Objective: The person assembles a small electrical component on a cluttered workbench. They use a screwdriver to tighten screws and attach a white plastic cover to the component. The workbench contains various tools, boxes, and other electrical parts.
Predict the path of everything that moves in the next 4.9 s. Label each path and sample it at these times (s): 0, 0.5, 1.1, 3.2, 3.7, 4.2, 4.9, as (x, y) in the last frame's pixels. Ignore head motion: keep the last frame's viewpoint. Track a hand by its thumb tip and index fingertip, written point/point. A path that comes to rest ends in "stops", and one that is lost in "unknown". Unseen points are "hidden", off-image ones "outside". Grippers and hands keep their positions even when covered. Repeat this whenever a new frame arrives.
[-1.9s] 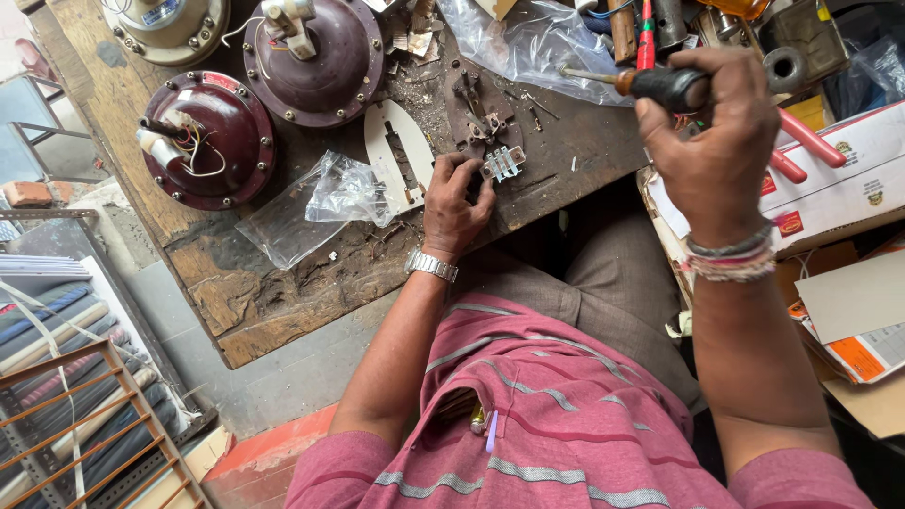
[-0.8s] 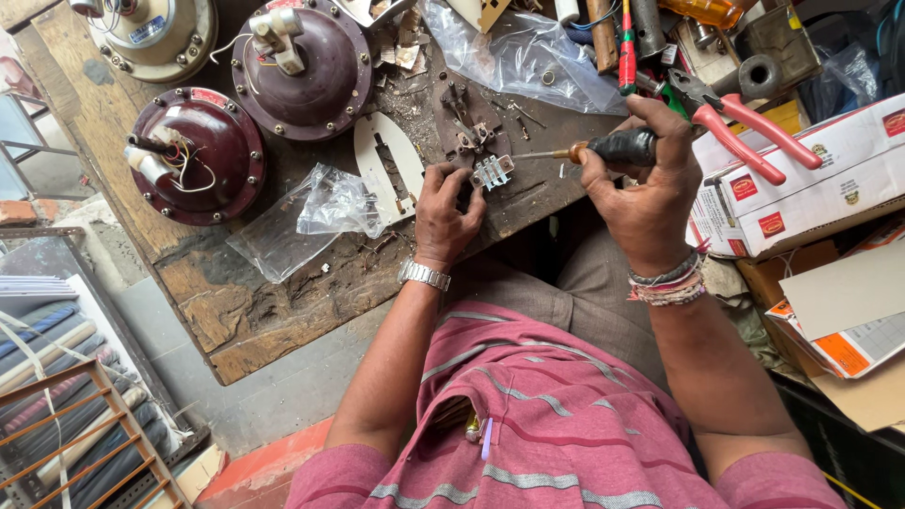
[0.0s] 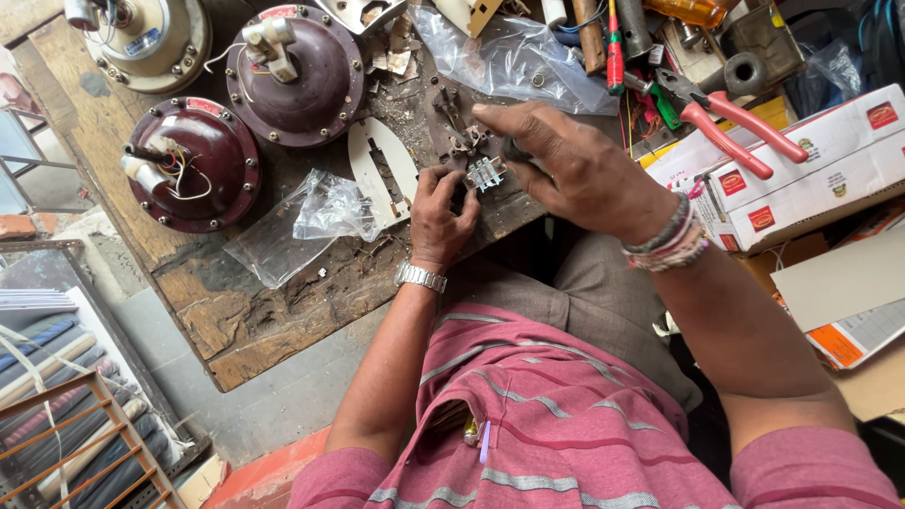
black and orange handled screwdriver: (512, 150) (514, 149) (505, 141) hidden outside (584, 120) (518, 166)

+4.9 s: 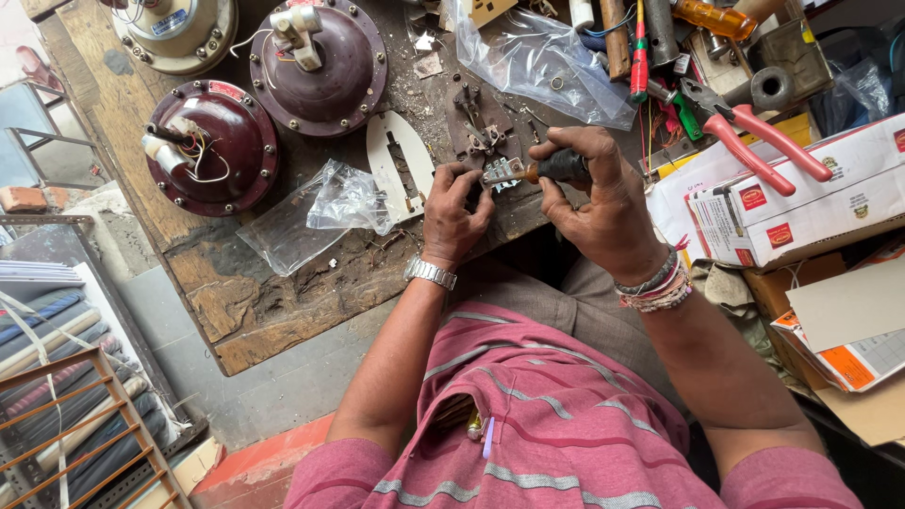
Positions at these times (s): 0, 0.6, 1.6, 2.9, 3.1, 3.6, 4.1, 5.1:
black and orange handled screwdriver: (540, 170) (547, 158) (539, 162) (474, 181) (476, 169) (484, 162) (490, 178) (504, 151)
brown iron plate with terminal block: (482, 130) (482, 131) (482, 131) (479, 123) (474, 117) stops
right hand: (542, 181)/(555, 133) (546, 166)/(568, 107) (533, 173)/(550, 116) (473, 211)/(419, 179) (483, 190)/(438, 153) (489, 196)/(448, 169) (481, 193)/(458, 151) (496, 189)/(475, 150)

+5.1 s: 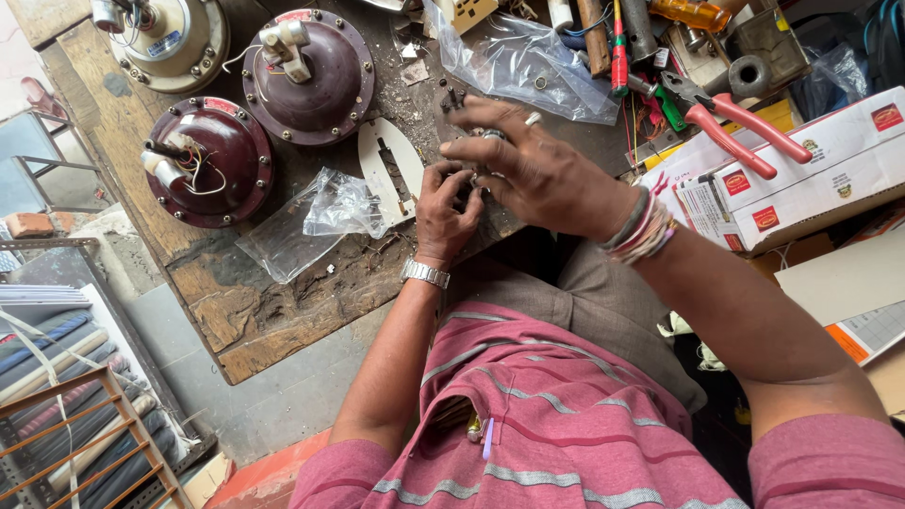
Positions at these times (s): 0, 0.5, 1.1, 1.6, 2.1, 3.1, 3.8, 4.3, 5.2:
black and orange handled screwdriver: (485, 147) (482, 174) (481, 175) (476, 165) (469, 167) (584, 139) (567, 161) (543, 175) (583, 147)
brown iron plate with terminal block: (455, 116) (459, 113) (465, 121) (463, 117) (479, 120) (487, 142) stops
right hand: (481, 185)/(456, 147) (481, 182)/(458, 148) (476, 183)/(448, 142) (469, 179)/(454, 134) (467, 178)/(469, 129) (578, 149)/(619, 93) (554, 164)/(604, 117) (529, 189)/(559, 139) (553, 153)/(603, 106)

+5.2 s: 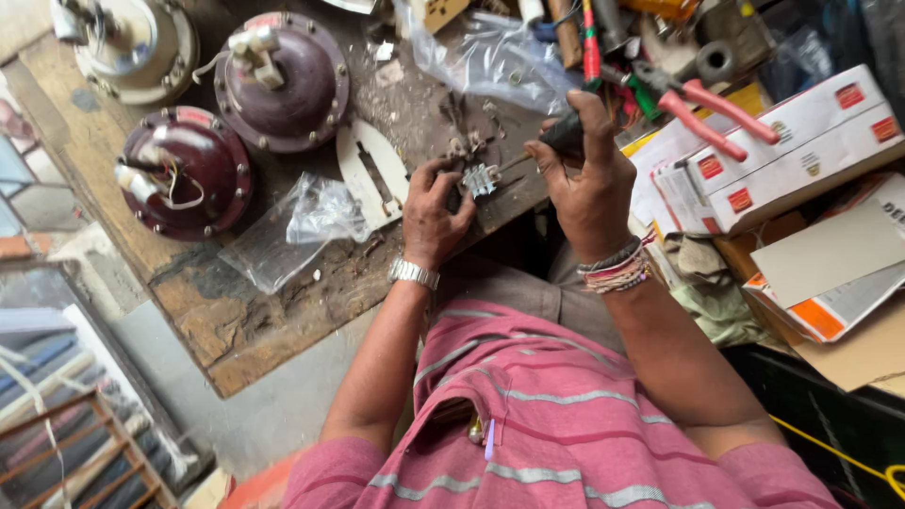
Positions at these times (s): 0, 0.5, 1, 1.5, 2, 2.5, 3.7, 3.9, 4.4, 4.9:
black and orange handled screwdriver: (557, 137) (514, 111) (517, 99) stops
white slotted iron-shaped plate: (372, 173) (372, 173) (372, 173) (376, 168) (411, 192) (464, 139) (454, 122) (441, 107) (447, 102) (458, 109)
left hand: (469, 193)/(459, 177) (473, 198)/(460, 183) (438, 186)/(439, 166) (396, 208)/(381, 193) (404, 201)/(401, 195) (411, 177)/(408, 156) (469, 170)/(475, 157) (465, 163)/(468, 136) (468, 164)/(470, 135) (463, 156)/(478, 138)
right hand: (530, 145)/(575, 96) (528, 134)/(550, 117) (525, 144)/(532, 138) (525, 150)/(526, 145) (476, 196)/(461, 190) (487, 176)/(474, 166) (495, 166)/(504, 154) (495, 162)/(505, 150) (479, 158)/(498, 159) (493, 143)/(499, 132)

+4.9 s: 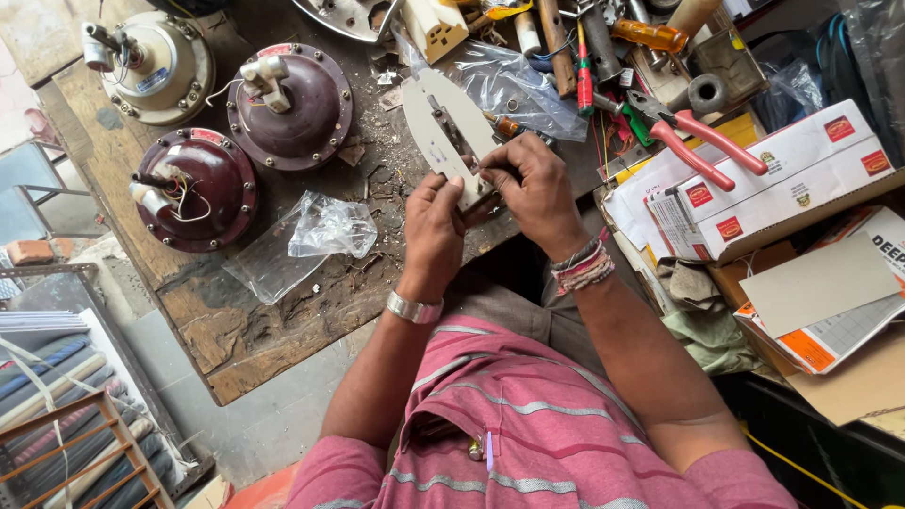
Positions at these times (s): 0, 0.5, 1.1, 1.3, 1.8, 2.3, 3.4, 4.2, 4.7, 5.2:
brown iron plate with terminal block: (461, 166) (461, 166) (462, 169) (465, 165) (466, 167) (501, 147) (513, 152) (496, 159) (501, 177) (502, 179)
white slotted iron-shaped plate: (450, 136) (363, 171) (399, 175) (387, 176) (390, 179) (391, 191) (380, 186) stops
left hand: (455, 180)/(471, 162) (366, 209)/(362, 183) (396, 211)/(394, 186) (387, 214)/(384, 188) (391, 217)/(384, 187) (388, 221)/(384, 195) (465, 120)/(456, 100) (463, 126)/(450, 103) (446, 123)/(445, 112) (512, 100)/(502, 98)
right hand: (484, 169)/(490, 158) (484, 181)/(485, 160) (459, 164)/(469, 153) (479, 155)/(481, 140) (484, 169)/(481, 159) (508, 155)/(502, 150) (533, 174)/(522, 155) (516, 184)/(506, 167) (515, 197)/(509, 185) (515, 200)/(506, 185)

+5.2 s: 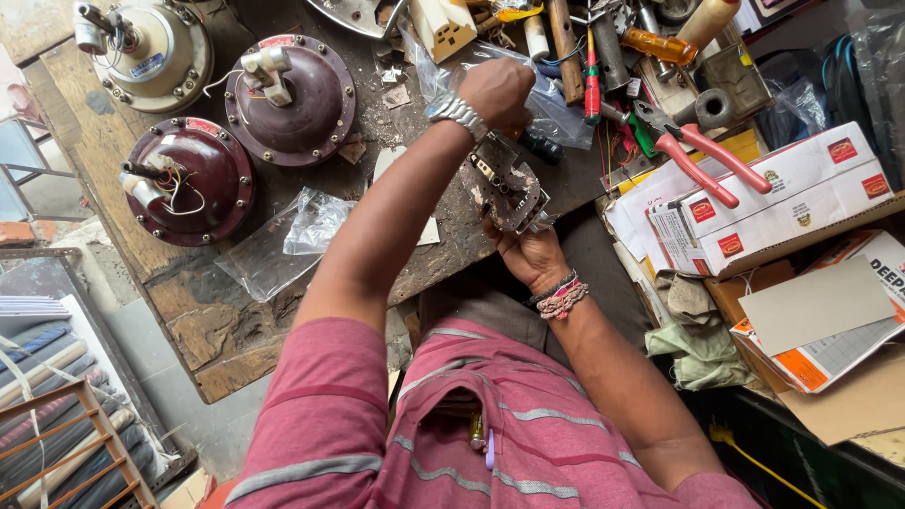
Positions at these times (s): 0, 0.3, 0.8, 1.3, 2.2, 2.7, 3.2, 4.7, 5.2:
left hand: (516, 104)/(506, 102) (487, 78)/(485, 86) (448, 156)/(446, 150) (456, 156)/(458, 149) (460, 174)/(461, 155) (456, 169)/(455, 156) (455, 164)/(455, 149) (398, 113)/(408, 114) (423, 130)/(406, 151)
right hand: (516, 206)/(507, 191) (516, 205)/(508, 191) (508, 202)/(503, 190) (511, 199)/(500, 191) (508, 198)/(499, 190) (507, 198)/(497, 190) (512, 197)/(499, 190) (514, 195)/(501, 189) (501, 194)/(489, 187)

